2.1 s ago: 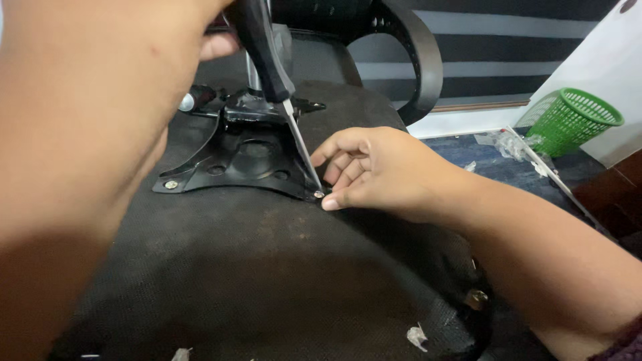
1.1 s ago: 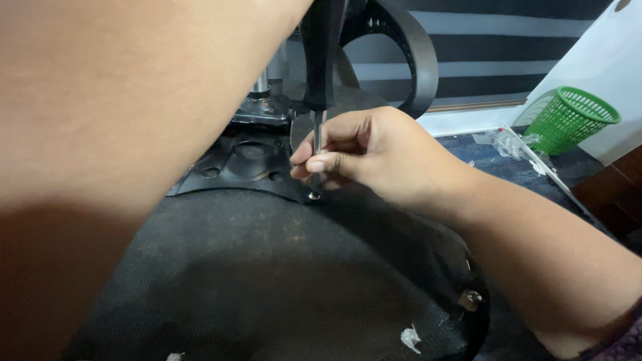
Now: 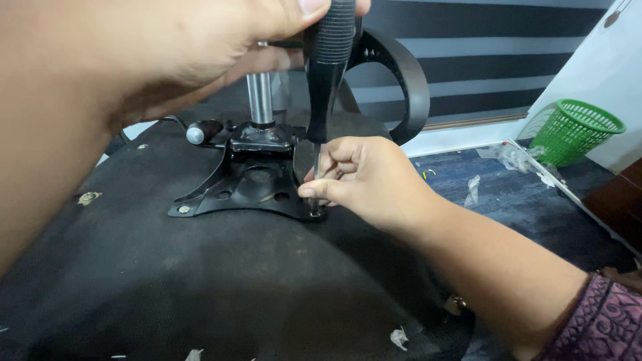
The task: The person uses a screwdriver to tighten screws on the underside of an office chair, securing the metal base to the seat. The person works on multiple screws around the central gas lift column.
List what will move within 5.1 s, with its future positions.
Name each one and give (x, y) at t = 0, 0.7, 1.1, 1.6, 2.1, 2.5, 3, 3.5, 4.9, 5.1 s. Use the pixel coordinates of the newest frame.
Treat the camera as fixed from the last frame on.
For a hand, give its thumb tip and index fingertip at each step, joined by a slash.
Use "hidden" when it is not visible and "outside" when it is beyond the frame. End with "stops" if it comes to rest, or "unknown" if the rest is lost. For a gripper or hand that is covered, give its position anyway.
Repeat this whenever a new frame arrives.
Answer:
black-handled screwdriver: (321, 110) (319, 108) (322, 112) (317, 112) (333, 110) (296, 107) (320, 106) (330, 110) (209, 108) (207, 109)
right hand: (308, 189)/(315, 187) (312, 180)/(320, 180) (309, 183)/(308, 183) (307, 189)/(318, 188) (307, 187)/(317, 180) (299, 181)/(314, 176) (294, 166)/(290, 165) (291, 167)/(290, 134) (191, 150)/(205, 117) (189, 150)/(207, 124)

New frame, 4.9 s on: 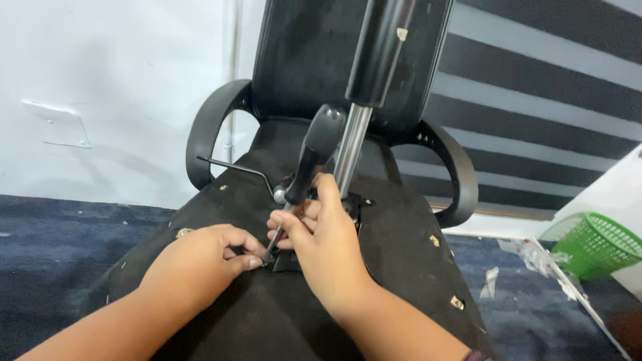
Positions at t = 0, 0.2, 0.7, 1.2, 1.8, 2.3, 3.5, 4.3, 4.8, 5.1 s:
black-handled screwdriver: (303, 180) (301, 182) (293, 181) (285, 175) (306, 182) (301, 181) (296, 193) (297, 178) (296, 177) (307, 183)
left hand: (260, 264)/(258, 254) (260, 268)/(258, 257) (266, 273)/(259, 261) (271, 272)/(267, 263) (264, 286)/(256, 293) (261, 290)/(258, 297) (269, 288)/(261, 282) (274, 281)/(262, 271) (276, 272)/(261, 263) (281, 272)/(266, 261)
right hand: (281, 213)/(297, 186) (279, 214)/(297, 193) (273, 220)/(287, 185) (286, 164)/(316, 109) (316, 131)/(323, 126) (301, 132)/(331, 130) (291, 144)/(306, 139) (306, 127)/(311, 116) (306, 133)/(312, 115) (328, 123)/(333, 110)

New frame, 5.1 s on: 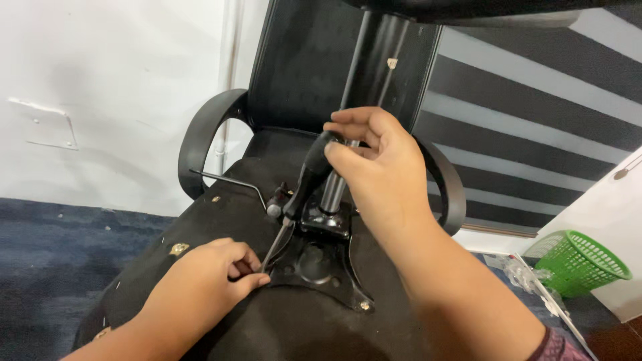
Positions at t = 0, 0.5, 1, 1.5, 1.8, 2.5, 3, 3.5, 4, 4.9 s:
black-handled screwdriver: (300, 199) (288, 195) (288, 201) (283, 199) (286, 201) (300, 200) (317, 205) (308, 209) (303, 211) (309, 209)
left hand: (271, 282)/(257, 271) (272, 277)/(260, 267) (271, 278)/(261, 267) (269, 278)/(263, 266) (271, 276)/(261, 265) (275, 352)/(269, 343) (264, 314)/(265, 303) (257, 274)/(260, 255) (251, 276)/(260, 264) (240, 282)/(268, 267)
right hand: (321, 142)/(327, 129) (293, 124)/(308, 118) (306, 139)/(322, 117) (294, 145)/(310, 117) (299, 149)/(313, 123) (335, 149)/(347, 131) (347, 155)/(360, 139) (335, 160)/(353, 146) (321, 161)/(339, 143) (348, 156)/(351, 138)

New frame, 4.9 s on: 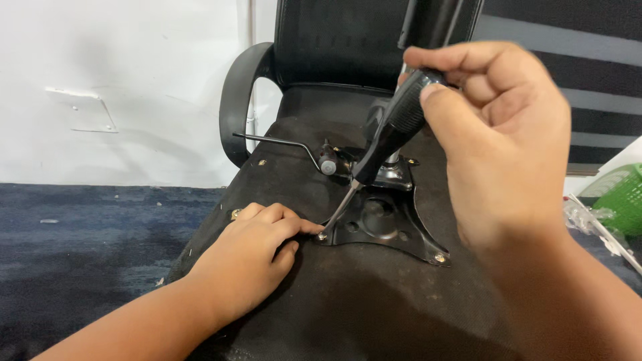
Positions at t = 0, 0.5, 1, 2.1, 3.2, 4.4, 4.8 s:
black-handled screwdriver: (375, 156) (364, 154) (365, 158) (362, 160) (361, 170) (455, 206) (450, 215)
left hand: (291, 247)/(318, 231) (293, 249)/(319, 231) (295, 250)/(318, 231) (295, 251)/(319, 231) (297, 249)/(317, 230) (315, 252)/(336, 227) (338, 241)/(328, 227)
right hand: (424, 84)/(426, 61) (399, 97)/(418, 57) (406, 94)/(422, 53) (397, 87)/(409, 60) (397, 98)/(436, 73) (501, 190)/(482, 203) (497, 193)/(484, 207)

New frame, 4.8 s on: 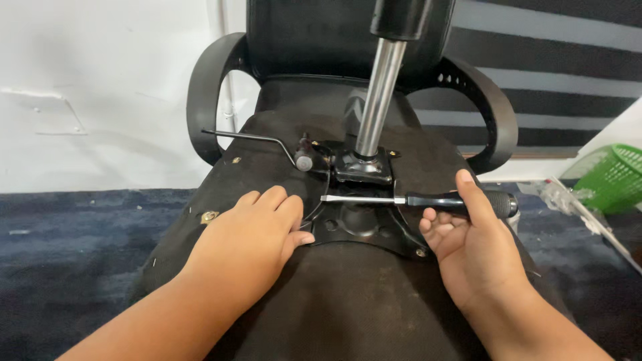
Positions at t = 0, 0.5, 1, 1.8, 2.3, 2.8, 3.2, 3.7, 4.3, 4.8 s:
black-handled screwdriver: (421, 202) (416, 205) (415, 207) (413, 205) (413, 205) (413, 206) (375, 207) (380, 209) (390, 135) (348, 144)
left hand: (305, 239)/(294, 225) (297, 242)/(306, 230) (302, 240)/(304, 219) (296, 241)/(298, 232) (296, 242)/(292, 230) (301, 244)/(292, 234) (297, 243)/(296, 230) (297, 246)/(298, 233) (295, 238)/(291, 227) (292, 240)/(284, 234)
right hand: (465, 175)/(454, 190) (461, 178)/(453, 203) (459, 179)/(450, 205) (455, 178)/(449, 202) (454, 177)/(450, 200) (454, 180)/(448, 204) (400, 206)/(405, 193) (396, 210)/(402, 187) (392, 131)/(395, 115) (333, 157)/(358, 110)

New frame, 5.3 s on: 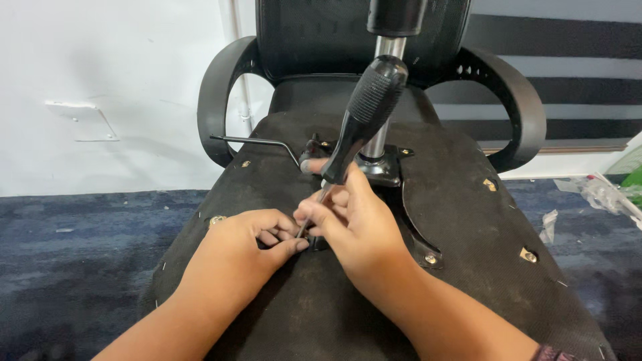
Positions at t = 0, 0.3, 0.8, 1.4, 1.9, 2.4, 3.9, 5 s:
black-handled screwdriver: (346, 150) (358, 150) (361, 148) (345, 143) (332, 142) (239, 164) (234, 143) (415, 169)
small dark red bottle with grey cap: (310, 158) (310, 158) (310, 158) (310, 158) (310, 158) (310, 158) (310, 158) (288, 110)
left hand: (308, 243)/(298, 237) (309, 244)/(299, 236) (308, 244)/(299, 233) (306, 243)/(297, 234) (305, 242)/(299, 232) (306, 239)/(294, 232) (281, 196)/(279, 180) (286, 115)/(289, 99)
right hand: (310, 204)/(315, 167) (319, 192)/(323, 183) (319, 194)/(322, 179) (312, 213)/(307, 185) (307, 210)/(307, 194) (290, 217)/(294, 213) (300, 227)/(294, 206) (421, 211)/(437, 228)

